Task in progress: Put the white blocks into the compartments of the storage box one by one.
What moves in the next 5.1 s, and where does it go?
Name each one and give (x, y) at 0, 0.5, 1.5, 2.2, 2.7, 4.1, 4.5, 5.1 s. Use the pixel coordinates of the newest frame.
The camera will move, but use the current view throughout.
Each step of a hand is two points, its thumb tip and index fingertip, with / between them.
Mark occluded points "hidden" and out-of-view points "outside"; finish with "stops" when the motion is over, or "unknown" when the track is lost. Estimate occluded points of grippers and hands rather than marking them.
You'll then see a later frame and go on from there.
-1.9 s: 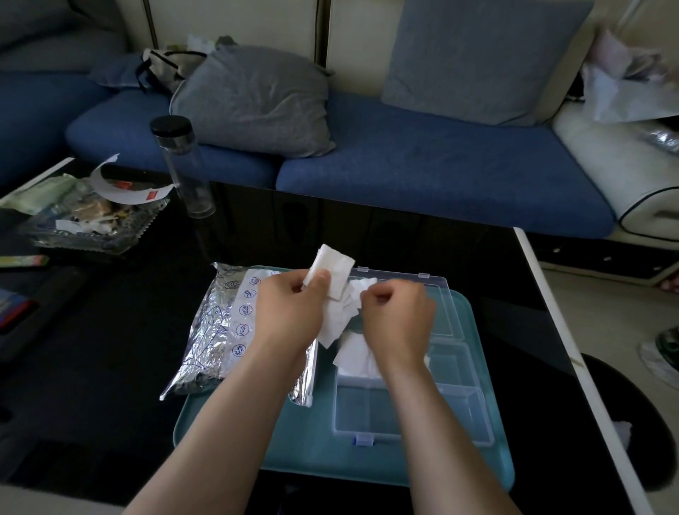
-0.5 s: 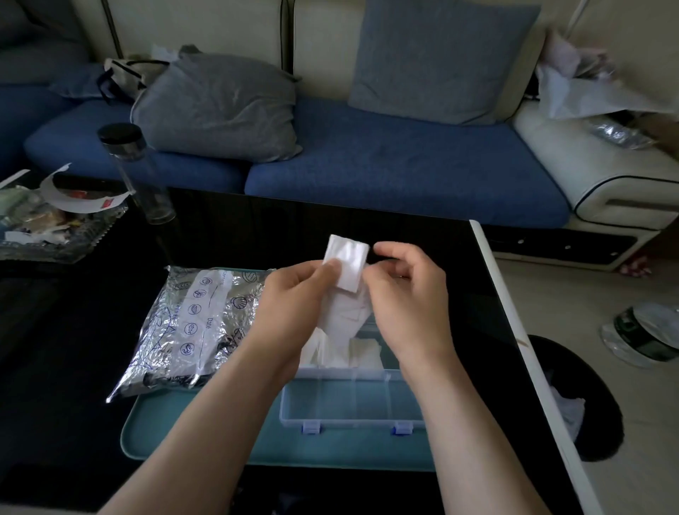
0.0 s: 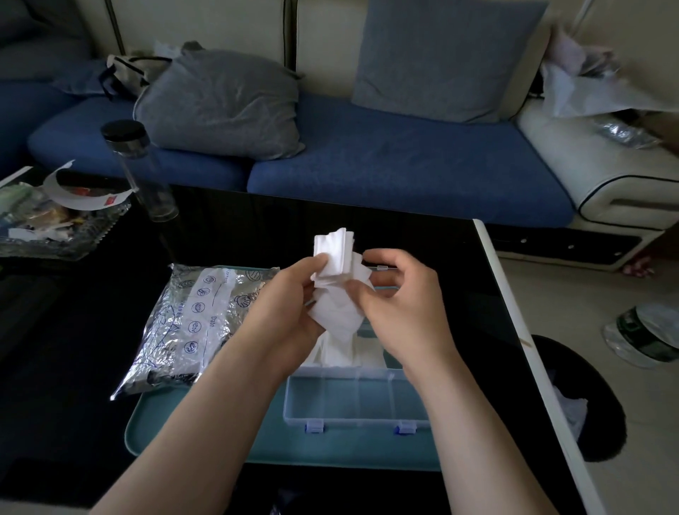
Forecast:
stack of white square pads: (337, 278) (336, 278) (340, 285) (343, 284) (338, 279) (344, 286) (283, 286) (281, 281)
left hand: (328, 262)/(342, 272) (324, 263)/(348, 271) (331, 265)/(356, 274) (336, 266)/(355, 284) (329, 267)/(347, 278) (351, 267)/(362, 286) (280, 264)/(292, 280) (277, 262)/(284, 284)
right hand: (345, 277)/(364, 249) (345, 279)/(358, 251) (334, 285)/(352, 270) (351, 267)/(364, 274) (362, 264)/(360, 255) (358, 257)/(363, 264) (396, 300)/(381, 288) (310, 310)/(312, 284)

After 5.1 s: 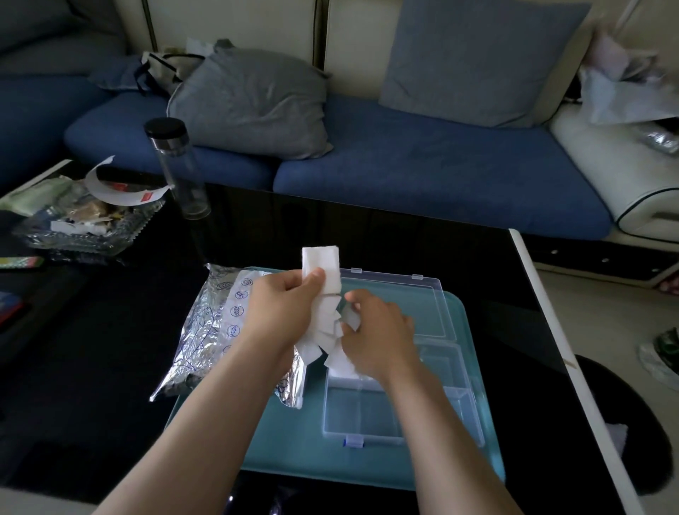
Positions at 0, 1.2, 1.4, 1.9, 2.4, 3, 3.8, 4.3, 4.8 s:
stack of white square pads: (323, 289) (379, 299) (388, 300) (378, 296) (366, 292) (391, 308) (393, 309) (393, 303) (365, 288)
left hand: (320, 268)/(326, 291) (374, 285)/(384, 304) (384, 279)/(397, 303) (379, 278)/(380, 301) (354, 264)/(374, 278) (368, 297)/(385, 294) (380, 310)/(393, 302) (377, 305)/(390, 303) (354, 297)/(366, 294)
right hand: (347, 319)/(348, 291) (395, 266)/(398, 258) (400, 268)/(405, 262) (412, 255)/(408, 254) (374, 303)/(385, 277) (406, 309)/(398, 294) (403, 304)/(411, 284) (409, 297)/(417, 289) (441, 277)/(441, 281)

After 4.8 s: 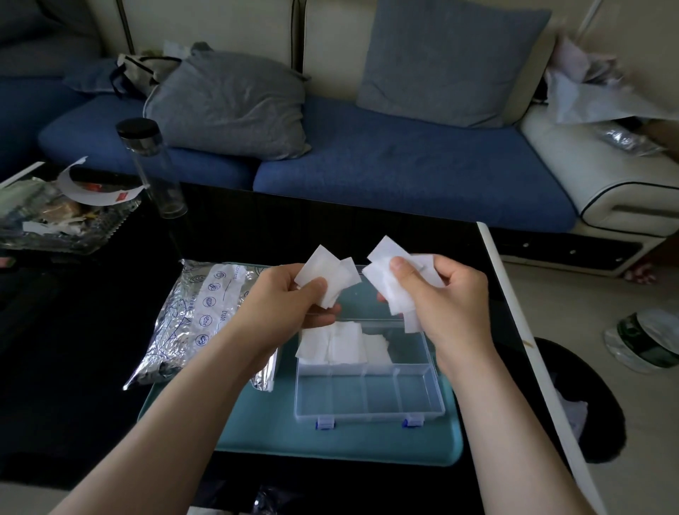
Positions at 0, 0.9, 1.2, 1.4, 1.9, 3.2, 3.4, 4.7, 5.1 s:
stack of white square pads: (329, 275) (350, 297) (334, 286) (334, 283) (337, 285) (350, 292) (352, 292) (321, 302) (301, 286)
left hand: (320, 284)/(332, 281) (330, 297)/(346, 313) (316, 289)/(334, 288) (319, 289)/(335, 285) (318, 267)/(336, 279) (338, 293)/(360, 295) (344, 295)/(357, 292) (311, 258)/(338, 279) (291, 238)/(306, 260)
right hand: (396, 261)/(397, 265) (371, 279)/(382, 280) (399, 276)/(394, 261) (394, 288)/(378, 270) (361, 277)/(363, 268) (315, 329)/(348, 270) (330, 315)/(343, 284) (379, 267)/(368, 274) (370, 293)/(381, 253)

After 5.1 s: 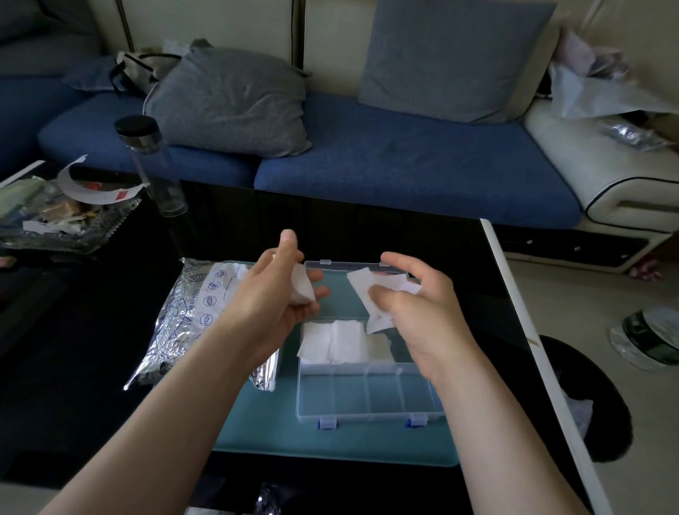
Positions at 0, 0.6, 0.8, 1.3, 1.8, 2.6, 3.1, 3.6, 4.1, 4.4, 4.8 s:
stack of white square pads: (302, 285) (295, 310) (298, 313) (311, 295) (343, 284) (340, 288) (333, 322) (331, 316) (343, 294) (339, 301) (319, 302)
left hand: (292, 235)/(307, 258) (293, 334)/(296, 326) (290, 344)/(297, 333) (327, 304)/(330, 296) (334, 258)/(350, 256) (323, 248)/(354, 273) (328, 259)/(351, 303) (335, 262)/(355, 298) (323, 248)/(363, 287) (351, 263)/(380, 301) (330, 271)/(333, 273)
right hand: (373, 291)/(383, 251) (358, 328)/(381, 336) (362, 334)/(380, 343) (387, 269)/(358, 296) (375, 271)/(383, 261) (372, 282)/(355, 269) (343, 307)/(344, 281) (377, 281)/(358, 279) (352, 283)/(356, 277) (349, 273)/(350, 274) (375, 300)/(364, 252)

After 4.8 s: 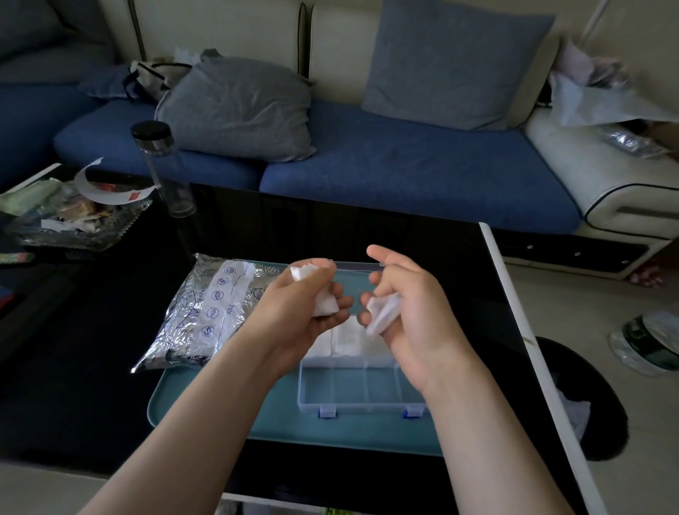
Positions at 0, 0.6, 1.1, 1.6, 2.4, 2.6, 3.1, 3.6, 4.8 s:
stack of white square pads: (320, 295) (327, 295) (334, 274) (316, 276) (325, 287) (325, 288) (330, 295) (351, 300) (392, 304)
left hand: (331, 266)/(334, 268) (353, 256)/(355, 275) (336, 258)/(334, 267) (340, 271)/(343, 269) (346, 277)/(355, 270) (345, 278)/(354, 271) (338, 252)/(355, 270) (345, 252)/(376, 283) (340, 312)/(350, 304)
right hand: (373, 293)/(363, 248) (376, 277)/(388, 228) (358, 276)/(374, 249) (369, 264)/(373, 257) (381, 267)/(383, 266) (380, 268)/(384, 266) (389, 268)/(397, 245) (358, 288)/(355, 271) (400, 301)/(395, 276)

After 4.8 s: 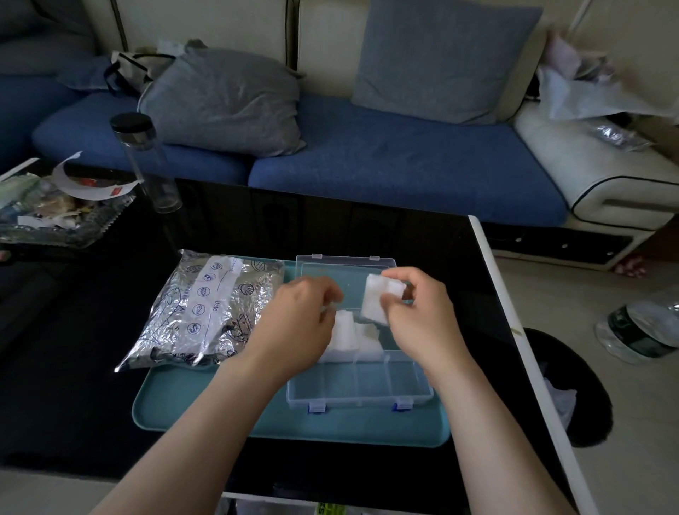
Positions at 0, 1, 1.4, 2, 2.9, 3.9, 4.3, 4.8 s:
stack of white square pads: (381, 297) (363, 335) (360, 335) (364, 336) (370, 336) stops
silver foil bag: (204, 310) (204, 310) (204, 310) (187, 313) (191, 314) (207, 311) stops
loose bunch of white pads: hidden hidden hidden hidden hidden (275, 299) (271, 300) (279, 286)
left hand: (328, 307)/(339, 299) (337, 346)/(350, 319) (330, 343)/(350, 320) (281, 306)/(250, 281) (224, 284)/(230, 272) (248, 273)/(243, 267) (244, 272)/(237, 264) (224, 286)/(225, 269)
right hand: (389, 294)/(384, 269) (374, 329)/(374, 324) (371, 331)/(367, 320) (356, 291)/(337, 287) (255, 288)/(252, 283) (258, 304)/(262, 297) (265, 307)/(252, 300) (288, 278)/(274, 264)

